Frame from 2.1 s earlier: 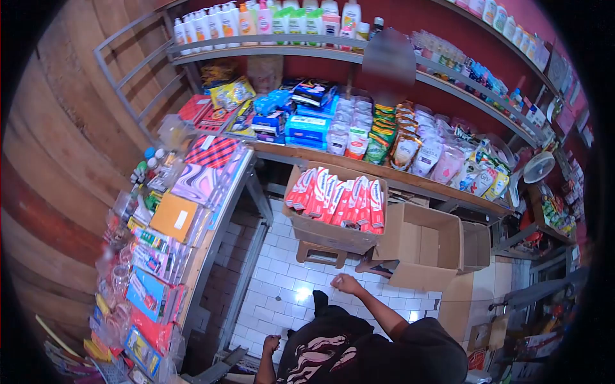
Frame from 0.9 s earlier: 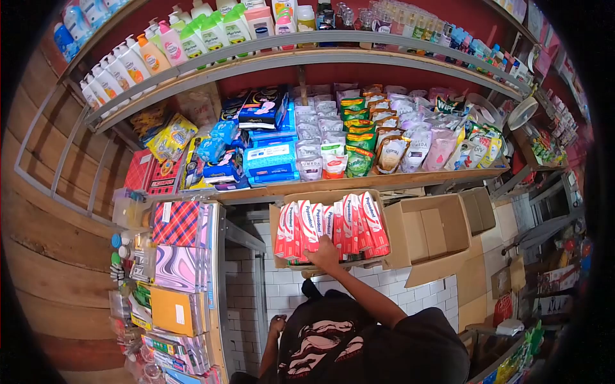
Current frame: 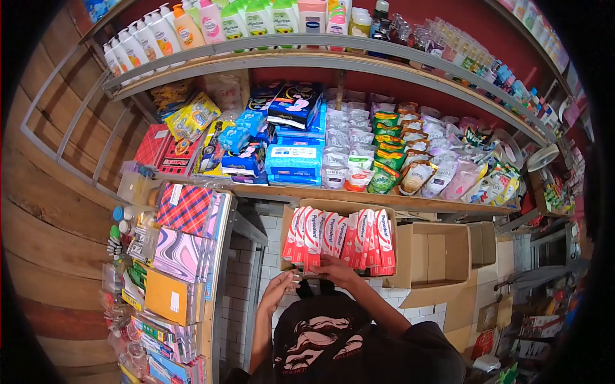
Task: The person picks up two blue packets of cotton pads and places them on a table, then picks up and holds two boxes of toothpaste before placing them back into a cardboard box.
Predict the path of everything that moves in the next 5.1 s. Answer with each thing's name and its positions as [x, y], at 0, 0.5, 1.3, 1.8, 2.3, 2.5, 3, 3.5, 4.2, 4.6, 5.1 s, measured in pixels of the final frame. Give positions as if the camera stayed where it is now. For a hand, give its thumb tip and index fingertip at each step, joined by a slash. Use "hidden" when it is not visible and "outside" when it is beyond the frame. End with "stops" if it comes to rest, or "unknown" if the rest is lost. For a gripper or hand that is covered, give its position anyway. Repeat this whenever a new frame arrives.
red and white Pepsodent toothpaste box: [313, 239] [289, 251] [278, 263] [275, 263] [273, 266] [274, 267] [287, 270] [293, 307] outside outside outside
red and white Pepsodent toothpaste box: hidden [305, 232] [305, 232] [303, 230] [304, 231] [307, 239] [315, 261] [309, 294] [281, 380] outside outside
left hand: [290, 274]/[297, 272] [289, 266]/[289, 259] [277, 278]/[278, 271] [274, 278]/[276, 271] [272, 282]/[275, 274] [274, 281]/[276, 275] [292, 287]/[290, 278] [304, 321]/[297, 313] outside outside outside
right hand: [312, 268]/[310, 260] [293, 284]/[293, 272] [298, 254]/[315, 249] [300, 241]/[302, 245] [302, 238]/[302, 242] [307, 248]/[306, 250] [324, 278]/[319, 269] [327, 309]/[317, 302] outside/[292, 378] outside outside

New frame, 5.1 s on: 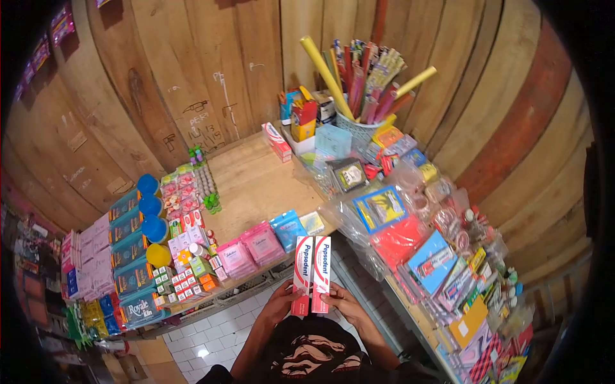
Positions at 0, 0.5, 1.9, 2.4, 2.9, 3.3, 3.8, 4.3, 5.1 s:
red and white Pepsodent toothpaste box: [303, 274] [284, 226] [263, 191] [267, 190] [265, 189] [264, 191] [260, 192] stops
red and white Pepsodent toothpaste box: [322, 274] [294, 201] [275, 146] [277, 135] [273, 128] [270, 118] [263, 111] [259, 107] [255, 88]
left hand: [301, 291]/[301, 280] [285, 246]/[286, 238] [269, 209]/[269, 205] [272, 208]/[273, 204] [270, 206]/[270, 203] [269, 208]/[270, 204] [266, 209]/[268, 206] [263, 212]/[263, 208] [264, 207]/[265, 203]
right hand: [322, 296]/[319, 283] [307, 240]/[303, 230] [289, 185]/[288, 180] [292, 183]/[290, 175] [295, 191]/[287, 183] [290, 183]/[282, 175] [281, 173]/[276, 165] [275, 163]/[272, 156] [273, 163]/[269, 157]

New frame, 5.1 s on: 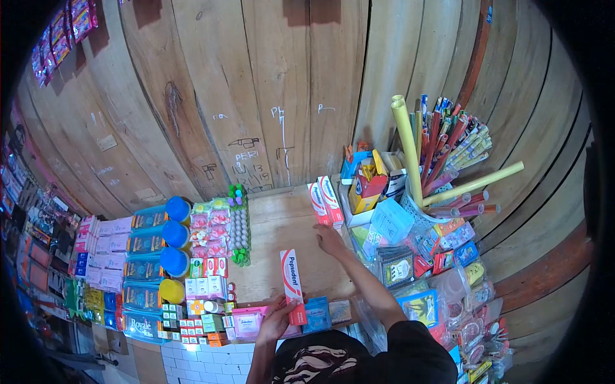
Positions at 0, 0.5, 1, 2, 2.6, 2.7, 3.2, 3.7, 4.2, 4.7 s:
red and white Pepsodent toothpaste box: [292, 286] [315, 258] [327, 243] [325, 218] [321, 203] [320, 202] [318, 197] [320, 201] stops
left hand: [294, 301]/[297, 293] [315, 271]/[318, 265] [330, 252]/[332, 246] [329, 252]/[324, 242] [328, 238]/[324, 232] [327, 235]/[324, 230] [326, 233]/[324, 227] [320, 245]/[326, 243] [326, 299]/[333, 303] [334, 359]/[332, 362]
right hand: [320, 235]/[317, 225] [322, 271]/[323, 250] [331, 277]/[331, 245] [334, 246]/[331, 230] [328, 226]/[326, 214] [327, 223]/[325, 212] [325, 219]/[323, 207] [325, 232]/[322, 218] [331, 294]/[329, 299] [340, 345]/[332, 354]

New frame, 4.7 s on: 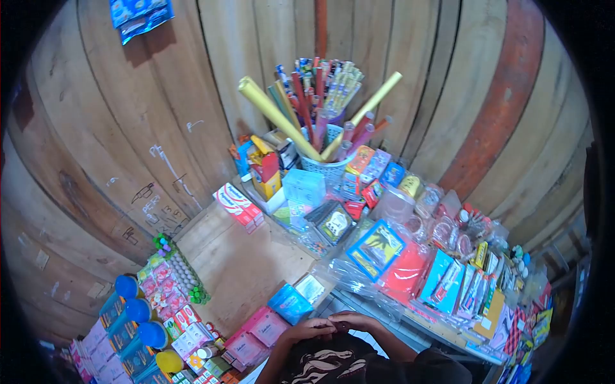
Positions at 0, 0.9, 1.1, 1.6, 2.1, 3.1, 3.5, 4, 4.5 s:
left hand: [333, 330]/[335, 333] [322, 355]/[317, 350] [318, 356]/[313, 353] [325, 371]/[320, 368] [358, 383]/[356, 381] [409, 375]/[406, 371] [424, 383]/[420, 382] outside outside
right hand: [330, 316]/[331, 327] [345, 372]/[348, 373] [335, 377]/[336, 378] outside outside outside outside outside outside

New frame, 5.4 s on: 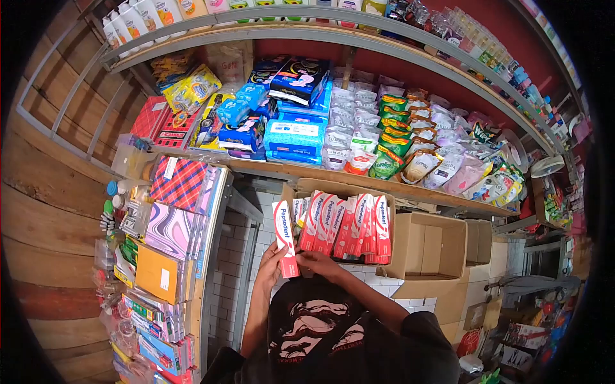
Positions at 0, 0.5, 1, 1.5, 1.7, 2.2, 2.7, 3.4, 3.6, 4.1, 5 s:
red and white Pepsodent toothpaste box: [284, 238] [280, 245] [282, 246] [281, 246] [278, 246] [277, 249] [275, 252] [279, 285] [279, 304] [272, 363] outside
red and white Pepsodent toothpaste box: [312, 220] [312, 216] [313, 215] [305, 215] [306, 217] [305, 232] [303, 247] [299, 267] [294, 284] [275, 333] outside
left hand: [286, 247]/[289, 239] [282, 255]/[284, 246] [284, 256]/[286, 247] [282, 255]/[284, 247] [280, 255]/[282, 247] [277, 259]/[279, 250] [275, 264]/[276, 254] [285, 295]/[278, 283] [286, 314]/[278, 304] [281, 369]/[272, 362] outside
right hand: [297, 258]/[295, 260] [297, 243]/[314, 248] [300, 239]/[314, 241] [302, 230]/[307, 234] [307, 231]/[308, 232] [306, 259]/[305, 249] [301, 283]/[302, 264] [317, 301]/[308, 284] [318, 313]/[307, 298] [306, 354]/[292, 346] outside

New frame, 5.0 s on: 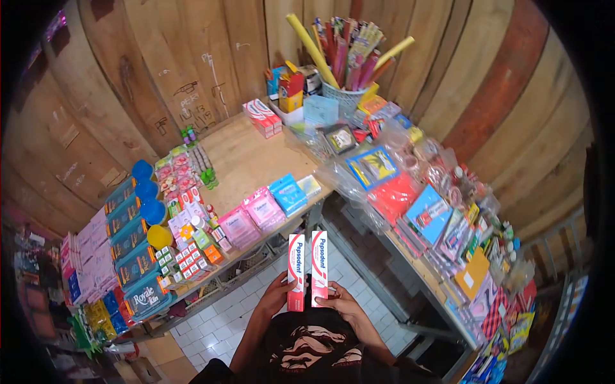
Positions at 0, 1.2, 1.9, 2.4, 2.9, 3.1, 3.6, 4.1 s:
red and white Pepsodent toothpaste box: [296, 272] [255, 182] [251, 173] stops
red and white Pepsodent toothpaste box: [319, 268] [266, 146] [265, 142] [267, 140] [266, 134] [265, 133] [253, 120] [248, 117]
left hand: [295, 282]/[296, 271] [256, 188]/[258, 183] [255, 177]/[254, 175] [258, 174]/[258, 172] [262, 172]/[260, 169] [261, 172]/[259, 169] stops
right hand: [317, 300]/[319, 287] [277, 164]/[275, 166] [271, 157]/[271, 155] [277, 158]/[278, 153] [282, 160]/[275, 152] [282, 156]/[273, 149] [265, 143]/[261, 139] [255, 138]/[254, 135]

